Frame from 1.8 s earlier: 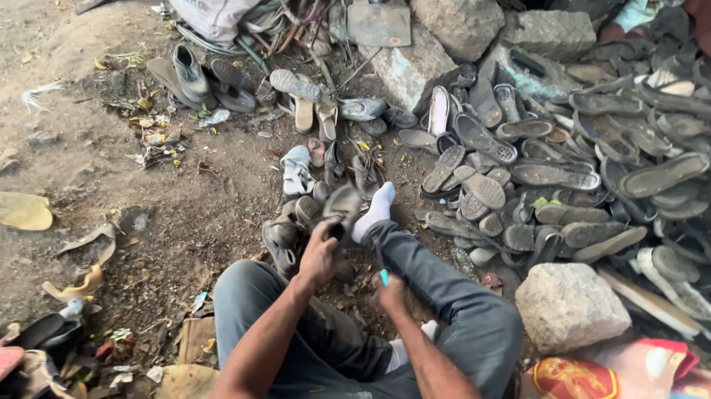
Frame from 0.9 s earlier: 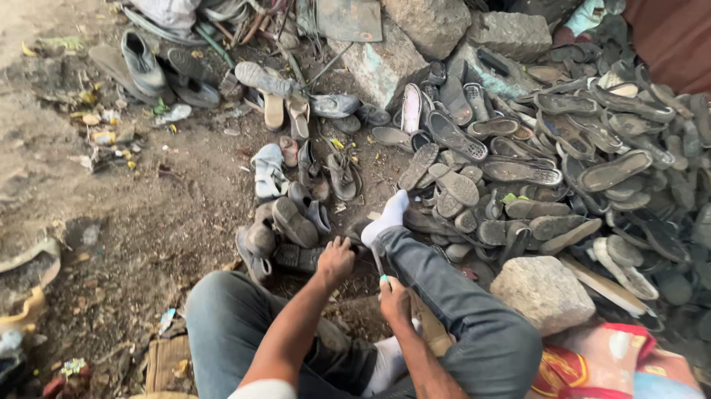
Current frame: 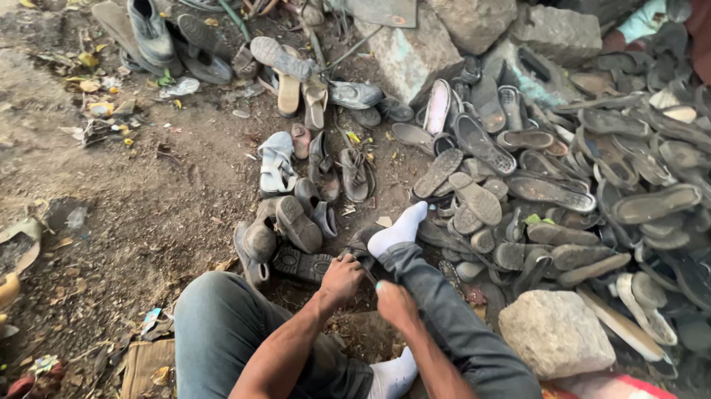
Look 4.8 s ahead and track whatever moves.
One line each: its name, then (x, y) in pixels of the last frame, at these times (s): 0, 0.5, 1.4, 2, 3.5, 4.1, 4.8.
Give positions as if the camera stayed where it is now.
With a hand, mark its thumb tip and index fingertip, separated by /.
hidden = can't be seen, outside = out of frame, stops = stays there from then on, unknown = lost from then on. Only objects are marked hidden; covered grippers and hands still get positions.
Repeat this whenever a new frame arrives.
knife with teal handle: (377, 283) (380, 297) (365, 300) (380, 309) (375, 314) (373, 296) (402, 307)
dusty black lace-up shoe: (358, 248) (367, 248) (380, 246) (400, 267) (405, 276) (406, 270) (373, 288)
left hand: (356, 282)/(359, 275) (361, 285)/(360, 281) (367, 277)/(366, 273) (386, 286)/(387, 284) (388, 290)/(395, 284) (400, 284)/(402, 277) (396, 290)/(398, 285)
right hand: (383, 287)/(383, 288) (380, 299)/(381, 301) (367, 304)/(365, 311) (380, 321)/(381, 312) (375, 310)/(371, 314) (367, 297)/(363, 299) (402, 306)/(400, 297)

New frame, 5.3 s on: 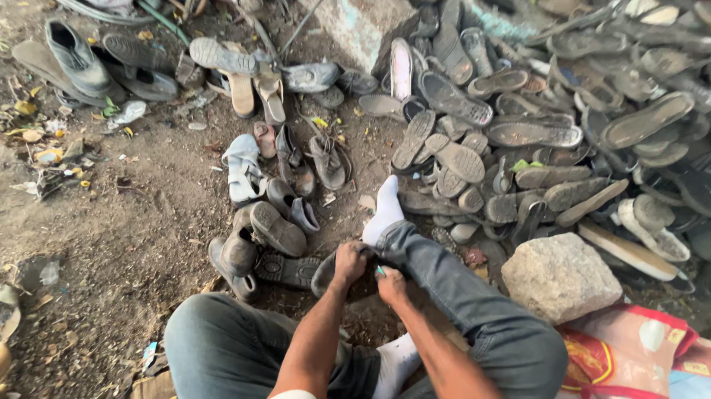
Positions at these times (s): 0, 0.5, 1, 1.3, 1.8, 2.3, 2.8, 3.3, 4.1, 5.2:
knife with teal handle: (379, 269) (366, 291) (360, 279) (352, 311) (502, 260) (679, 381) (592, 307) (600, 370) outside hidden
dusty black lace-up shoe: (339, 272) (348, 269) (346, 257) (336, 252) (353, 253) (364, 261) stops
red and white tote bag with blue lining: (633, 357) (633, 357) (633, 357) (633, 357) (633, 357) (633, 357) (634, 355) (609, 341) (579, 365) (579, 359)
left hand: (369, 253)/(367, 251) (358, 254)/(358, 252) (353, 246)/(352, 248) (332, 234)/(334, 234) (365, 270)/(353, 238) (383, 260)/(365, 232) (582, 370)/(559, 302) (570, 362)/(590, 348) (514, 343)/(520, 341) (513, 342)/(526, 340)
right hand: (374, 269)/(378, 271) (362, 288)/(365, 288) (358, 290)/(361, 293) (353, 322)/(355, 322) (503, 281)/(500, 283) (644, 362)/(675, 385) (580, 316)/(576, 322) (600, 358)/(599, 364) outside (549, 355)/(551, 345)

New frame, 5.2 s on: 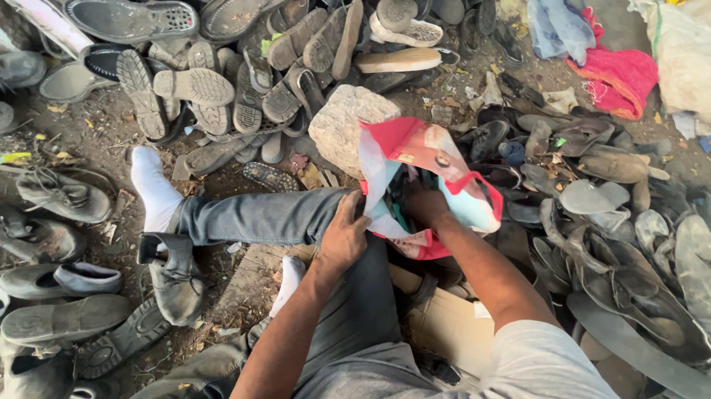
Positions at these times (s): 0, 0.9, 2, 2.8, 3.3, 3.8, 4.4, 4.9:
dusty black lace-up shoe: (173, 277) (173, 277) (163, 256) (172, 283) (173, 286) (173, 285) (147, 296) (156, 292)
red and white tote bag with blue lining: (424, 188) (448, 202) (361, 237) stops
knife with pale pink handle: hidden (452, 195) (330, 102) (241, 257) (242, 295) (224, 317) (235, 280) (176, 251)
left hand: (360, 228)/(368, 218) (359, 225)/(368, 216) (181, 252)/(179, 243) (180, 270)/(179, 265) (181, 268)/(183, 266) (158, 269)/(163, 262) (132, 288)/(76, 267) (157, 263)/(162, 271)
right hand: (410, 199)/(408, 188) (470, 198)/(463, 201) (331, 113)/(338, 110) (259, 261)/(257, 260) (249, 297)/(246, 300) (233, 328)/(236, 335) (257, 289)/(253, 286) (195, 259)/(195, 255)

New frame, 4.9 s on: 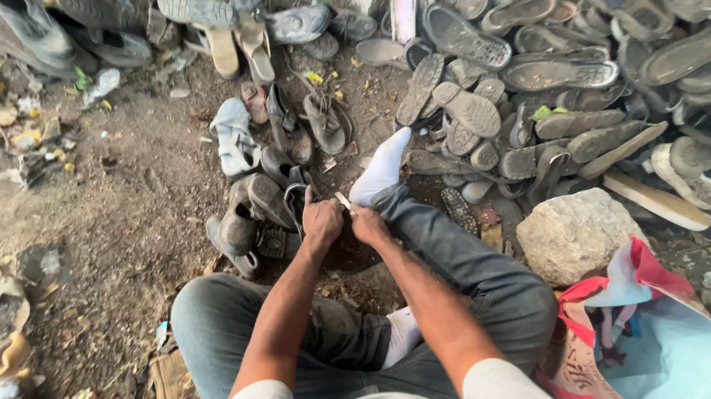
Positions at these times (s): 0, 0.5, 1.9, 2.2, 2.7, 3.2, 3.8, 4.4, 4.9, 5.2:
dusty black lace-up shoe: (328, 227) (340, 231) (278, 261) (299, 245) (313, 245) (318, 244) (158, 258) hidden hidden hidden
knife with pale pink handle: (348, 205) (361, 236) (366, 285) (371, 260) (377, 273) (368, 264) (376, 251) (386, 237) (680, 117) (391, 248)
black shoe with treaded sole: (278, 242) (278, 242) (278, 242) (278, 242) (278, 242) (278, 242) (278, 242) (278, 242) (329, 253) (343, 231)
left hand: (339, 206)/(335, 213) (341, 214)/(338, 216) (269, 222)/(266, 226) (350, 231)/(331, 209) (353, 235)/(337, 228) (344, 239)/(333, 233) (203, 258)/(190, 256) (244, 289)/(245, 276) (309, 254)/(309, 250) (332, 243)/(329, 241)
right hand: (356, 221)/(355, 217) (359, 237)/(356, 225) (385, 305)/(379, 287) (376, 269)/(374, 256) (381, 275)/(375, 267) (376, 276)/(373, 260) (366, 257)/(377, 258) (368, 260)/(375, 257) (659, 99)/(648, 114) (382, 262)/(381, 267)

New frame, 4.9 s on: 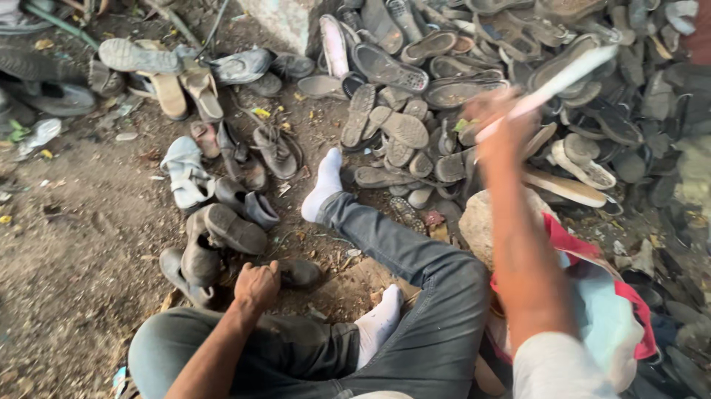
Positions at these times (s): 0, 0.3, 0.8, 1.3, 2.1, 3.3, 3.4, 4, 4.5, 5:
knife with pale pink handle: (533, 100) (344, 254) (331, 269) hidden hidden (324, 278) (324, 281) (340, 309) (334, 297) (337, 296)
black shoe with treaded sole: (289, 274) (302, 251) (281, 249) (280, 258) (279, 268) (296, 261) (297, 260) (306, 264) stops
left hand: (269, 279)/(269, 276) (290, 265)/(287, 263) (287, 267)/(289, 266) (295, 277)/(293, 272) (295, 278)/(293, 274) (312, 267)/(312, 262) (315, 268)/(314, 262) (322, 266)/(323, 262) stops
right hand: (516, 89)/(513, 102) (338, 269)/(338, 274) (337, 280)/(338, 273) (310, 279)/(312, 276) (309, 294)/(310, 295) (329, 293)/(332, 300) (328, 293)/(332, 299) (337, 305)/(336, 300) (336, 311)/(336, 308) (339, 313)/(339, 310)

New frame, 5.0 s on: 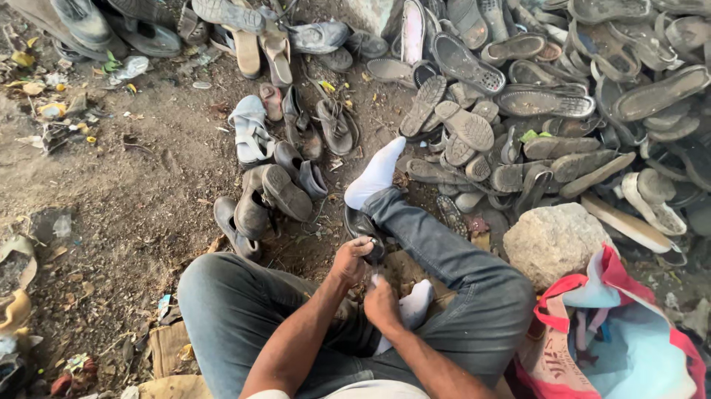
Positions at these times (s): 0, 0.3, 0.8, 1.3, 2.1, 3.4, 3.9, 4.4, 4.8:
knife with pale pink handle: (374, 277) (374, 269) (372, 286) (369, 272) (370, 273) (365, 237) (359, 250) (465, 219) hidden
black shoe with treaded sole: (364, 235) (365, 235) (368, 242) (373, 241) (370, 242) (335, 221) (338, 220) (336, 221) (347, 222)
left hand: (371, 245)/(374, 243) (372, 246)/(375, 244) (372, 245)/(375, 245) (366, 262)/(378, 255) (382, 255)/(380, 250) (358, 217)/(354, 218) (349, 210)/(346, 212) (360, 224)/(359, 217) (359, 232)/(362, 229)
right hand: (374, 293)/(373, 291) (375, 286)/(372, 281) (365, 280)/(366, 280) (371, 272)/(368, 273) (364, 268)/(364, 273) (365, 244)/(368, 246) (357, 252)/(359, 249) (464, 237)/(470, 232) (556, 250)/(558, 249)

